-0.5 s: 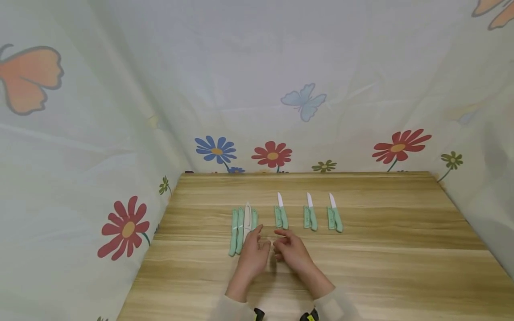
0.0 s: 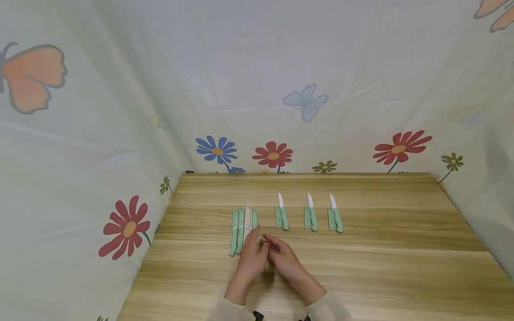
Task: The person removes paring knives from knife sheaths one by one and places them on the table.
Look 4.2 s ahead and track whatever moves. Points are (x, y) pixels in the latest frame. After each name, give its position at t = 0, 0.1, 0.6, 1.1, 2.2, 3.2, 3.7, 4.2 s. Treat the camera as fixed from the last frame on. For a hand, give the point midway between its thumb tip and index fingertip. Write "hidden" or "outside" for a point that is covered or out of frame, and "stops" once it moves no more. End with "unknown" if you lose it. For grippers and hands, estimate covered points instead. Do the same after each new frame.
green-handled paring knife: (259, 239) (258, 239) (261, 239) (267, 239) (285, 248) (298, 252) stops
green knife sheath: (255, 219) (257, 221) (260, 222) (264, 224) (283, 229) (297, 231) stops
left hand: (267, 231) (266, 231) (267, 231) (270, 235) (287, 242) (300, 250) stops
right hand: (268, 239) (268, 239) (271, 239) (279, 243) (289, 246) (301, 250) stops

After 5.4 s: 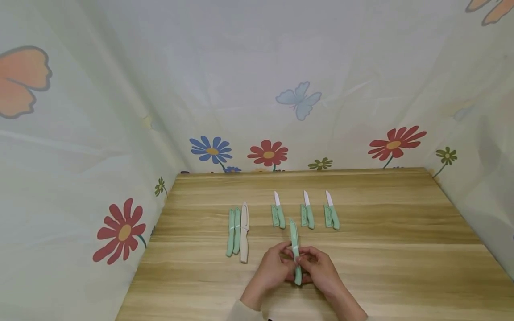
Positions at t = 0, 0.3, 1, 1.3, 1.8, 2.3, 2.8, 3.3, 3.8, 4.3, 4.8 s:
green-handled paring knife: (296, 255) (298, 259) (297, 263) (297, 263) (297, 264) (295, 267) (294, 271) (294, 274) (294, 278) (295, 277) (297, 273)
green knife sheath: (294, 233) (295, 235) (295, 241) (295, 240) (295, 241) (292, 238) (290, 236) (288, 235) (285, 233) (282, 234) (285, 238)
left hand: (298, 249) (294, 240) (298, 236) (298, 236) (298, 237) (296, 234) (293, 233) (292, 232) (288, 228) (286, 228) (289, 232)
right hand: (299, 252) (301, 255) (299, 261) (299, 261) (299, 263) (297, 267) (296, 272) (296, 274) (295, 277) (297, 276) (298, 273)

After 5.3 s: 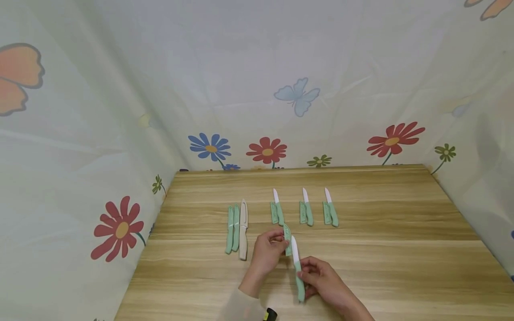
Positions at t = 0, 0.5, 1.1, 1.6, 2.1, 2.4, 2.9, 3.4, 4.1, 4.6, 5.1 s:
green-handled paring knife: (298, 267) (300, 264) (302, 260) (302, 255) (303, 250) (305, 248) (306, 246) (308, 248) (322, 248) (329, 248) (327, 246)
green knife sheath: (288, 241) (290, 244) (292, 247) (293, 248) (295, 249) (298, 250) (301, 254) (302, 257) (311, 257) (318, 256) (320, 252)
left hand: (291, 235) (294, 238) (296, 241) (297, 243) (298, 242) (300, 244) (304, 248) (306, 251) (315, 251) (320, 251) (323, 249)
right hand: (299, 266) (300, 262) (303, 257) (304, 252) (306, 248) (307, 245) (310, 243) (312, 244) (324, 248) (330, 246) (329, 244)

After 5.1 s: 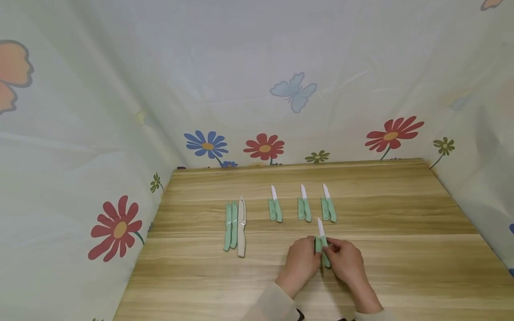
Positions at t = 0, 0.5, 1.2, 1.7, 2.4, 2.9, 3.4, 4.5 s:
left hand: (321, 245) (321, 243) (319, 239) (320, 239) (320, 239) (316, 246) (293, 245) (250, 238)
right hand: (327, 240) (328, 239) (331, 238) (331, 238) (331, 237) (333, 238) (314, 239) (260, 240)

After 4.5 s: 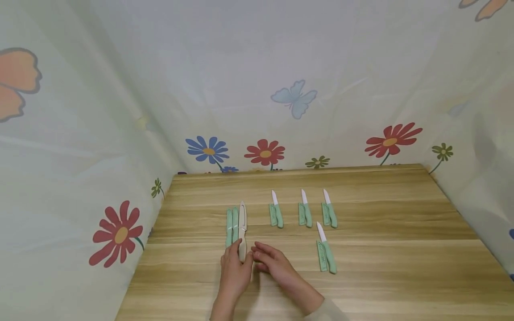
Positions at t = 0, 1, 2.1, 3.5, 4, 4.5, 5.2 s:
cream-handled knife: (242, 235) (249, 239) (269, 245) (292, 253) stops
cream knife sheath: (243, 215) (248, 218) (265, 221) (292, 227) stops
left hand: (251, 243) (250, 244) (274, 254) (295, 261) stops
right hand: (261, 245) (263, 247) (273, 251) (294, 260) stops

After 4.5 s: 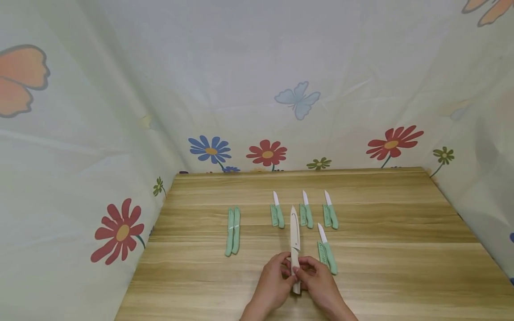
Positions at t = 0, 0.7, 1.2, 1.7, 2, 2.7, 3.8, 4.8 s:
cream-handled knife: (295, 255) (294, 255) (293, 256) (293, 257) (292, 258) (292, 260) (293, 263) (291, 273)
left hand: (298, 262) (297, 262) (298, 263) (289, 246) (287, 234) (294, 232) (295, 232) (291, 229)
right hand: (297, 262) (297, 262) (295, 261) (295, 263) (295, 263) (295, 265) (295, 268) (293, 284)

